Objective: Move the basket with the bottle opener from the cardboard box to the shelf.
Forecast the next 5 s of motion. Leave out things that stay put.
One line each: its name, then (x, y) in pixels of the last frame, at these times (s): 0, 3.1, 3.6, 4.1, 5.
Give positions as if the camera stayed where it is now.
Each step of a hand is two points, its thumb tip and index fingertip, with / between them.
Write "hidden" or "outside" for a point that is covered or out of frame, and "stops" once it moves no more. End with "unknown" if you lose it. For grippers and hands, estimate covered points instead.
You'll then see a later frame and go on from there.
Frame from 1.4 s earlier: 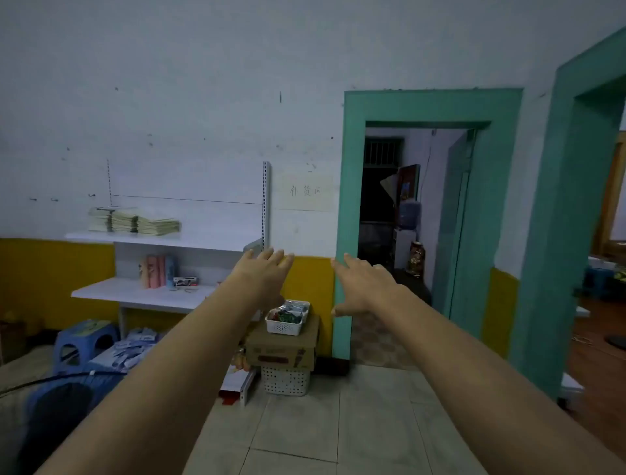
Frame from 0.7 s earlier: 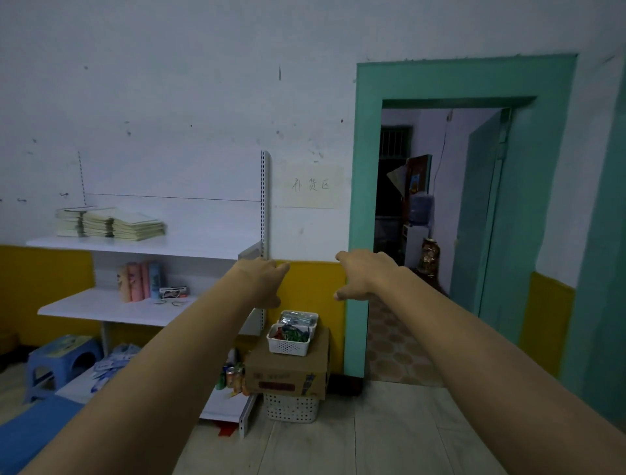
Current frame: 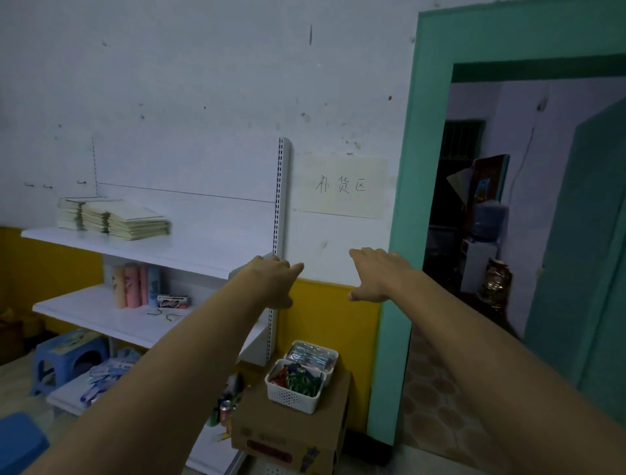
white perforated bottle-opener basket: (294, 388) (303, 325) (337, 302) (433, 355) hidden
pile of red, green, blue and black bottle openers: (295, 379) (303, 325) (344, 307) (464, 372) hidden
left hand: (290, 297)/(301, 260) (287, 322)/(286, 323) unknown
right hand: (345, 295)/(352, 252) (328, 331)/(329, 334) (368, 313)/(368, 316) (514, 407)/(499, 395) unknown

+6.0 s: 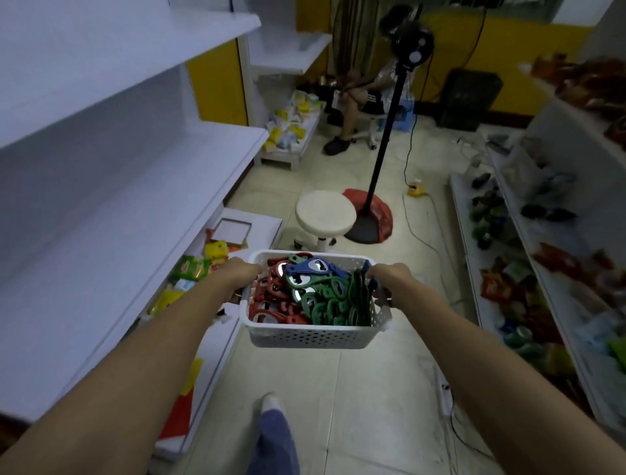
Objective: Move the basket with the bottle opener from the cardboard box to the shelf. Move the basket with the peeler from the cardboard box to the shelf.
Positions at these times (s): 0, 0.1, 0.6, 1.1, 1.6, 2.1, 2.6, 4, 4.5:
white perforated bottle-opener basket: (311, 300) (308, 266) (295, 180) (274, 155) (229, 151) (212, 139) (199, 131) hidden hidden
pile of red, green, blue and black bottle openers: (310, 292) (307, 259) (294, 178) (273, 154) (229, 150) (212, 139) (198, 131) hidden hidden
left hand: (262, 268)/(256, 280) (263, 237)/(257, 247) (258, 170)/(255, 173) (241, 156)/(242, 161) (197, 137)/(184, 141) (215, 153)/(203, 161) (206, 149)/(199, 156) unknown
right hand: (368, 279)/(372, 284) (360, 251)/(363, 253) (330, 171)/(333, 173) (303, 144)/(299, 143) (258, 146)/(256, 146) (234, 146)/(236, 147) (217, 137)/(215, 139) unknown

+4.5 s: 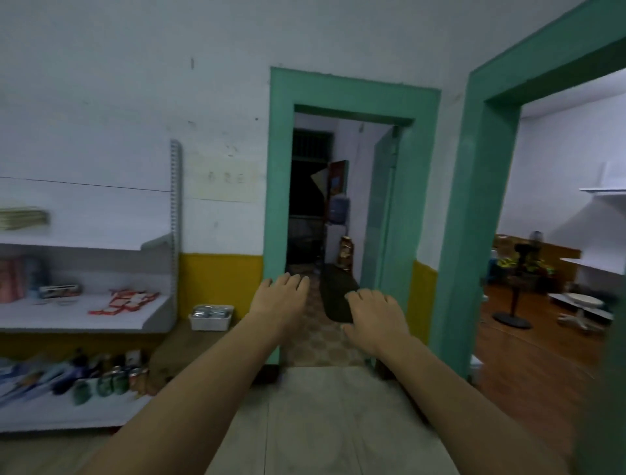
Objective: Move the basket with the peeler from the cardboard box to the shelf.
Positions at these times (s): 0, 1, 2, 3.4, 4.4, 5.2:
white basket of blue and pink peelers: (211, 317) (211, 317) (211, 317) (218, 309) (308, 329) outside
left hand: (304, 305)/(309, 268) (213, 231)/(212, 210) (196, 267)/(194, 255) (201, 302)/(202, 303) (313, 306)/(314, 315) outside
right hand: (339, 320)/(346, 294) (236, 230)/(236, 214) (219, 267)/(222, 262) (235, 307)/(234, 307) (300, 337)/(305, 338) outside

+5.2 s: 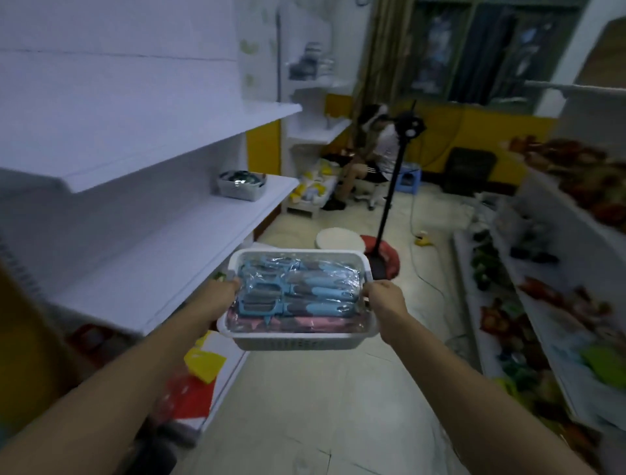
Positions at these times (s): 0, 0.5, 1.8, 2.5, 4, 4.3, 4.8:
white basket of blue and pink peelers: (298, 299) (334, 236) (318, 189) (289, 183) (257, 171) stops
left hand: (238, 278)/(233, 297) (298, 216)/(298, 228) (295, 170)/(296, 175) (274, 177)/(261, 173) (268, 176)/(261, 180) (264, 180)/(260, 181) (267, 175)/(262, 177)
right hand: (362, 291)/(359, 290) (376, 222)/(374, 220) (340, 180)/(338, 182) (307, 170)/(307, 172) (271, 172)/(265, 170) stops

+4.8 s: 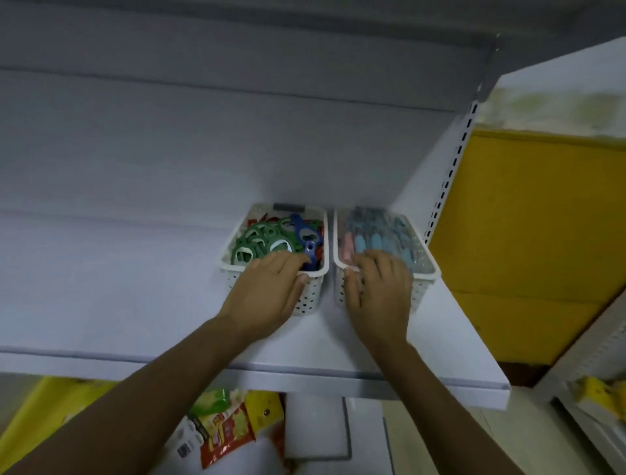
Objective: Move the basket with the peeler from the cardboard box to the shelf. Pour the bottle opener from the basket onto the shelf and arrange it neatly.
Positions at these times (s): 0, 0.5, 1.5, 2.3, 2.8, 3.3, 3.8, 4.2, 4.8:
white perforated bottle-opener basket: (278, 255) (263, 254) (208, 231) (152, 212) (116, 224) (110, 207) (187, 220) (218, 231) (187, 212)
pile of red, green, blue and black bottle openers: (278, 242) (252, 238) (172, 217) (84, 224) (9, 227) (35, 235) (112, 247) (97, 253) (91, 250)
left hand: (306, 273)/(305, 267) (238, 261)/(249, 270) (192, 253)/(172, 204) (150, 244)/(113, 191) unknown
right hand: (353, 272)/(357, 262) (286, 268)/(280, 275) (194, 234)/(264, 226) (118, 239)/(148, 199) (79, 269)/(81, 219) (85, 258)/(64, 207) (150, 232)/(186, 197) (184, 240)/(226, 216) (141, 237)/(172, 199)

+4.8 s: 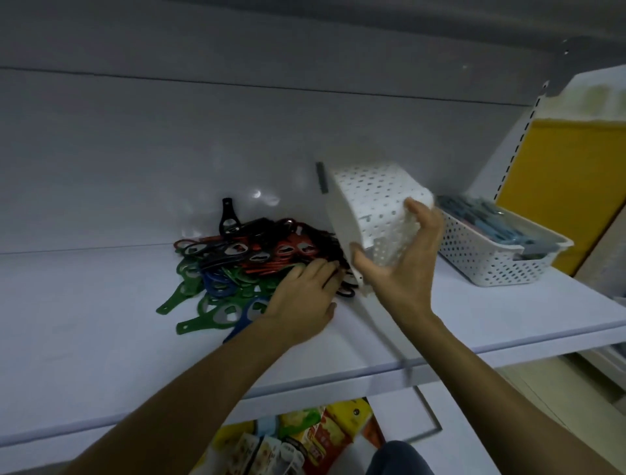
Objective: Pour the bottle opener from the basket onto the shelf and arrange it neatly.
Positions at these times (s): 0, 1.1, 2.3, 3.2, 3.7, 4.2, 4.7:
white perforated bottle-opener basket: (376, 215) (421, 247) (434, 251) stops
pile of red, green, blue and black bottle openers: (259, 272) (276, 275) (266, 265) (253, 270) (242, 265) stops
black bottle opener: hidden hidden hidden hidden (137, 268) (134, 269) (146, 288)
black bottle opener: hidden hidden hidden (204, 249) (204, 249) (196, 248) (162, 267)
left hand: (335, 299)/(343, 266) (338, 299)/(351, 279) (200, 292)/(183, 263) (191, 283)/(185, 265) (140, 262)/(150, 263) (133, 254)/(147, 253) (154, 271)/(154, 260)
right hand: (355, 245)/(406, 201) (445, 271)/(466, 277) (224, 271)/(243, 244) (252, 266)/(255, 251) (145, 286)/(136, 279) (191, 255)/(194, 247) (168, 253)/(173, 256)

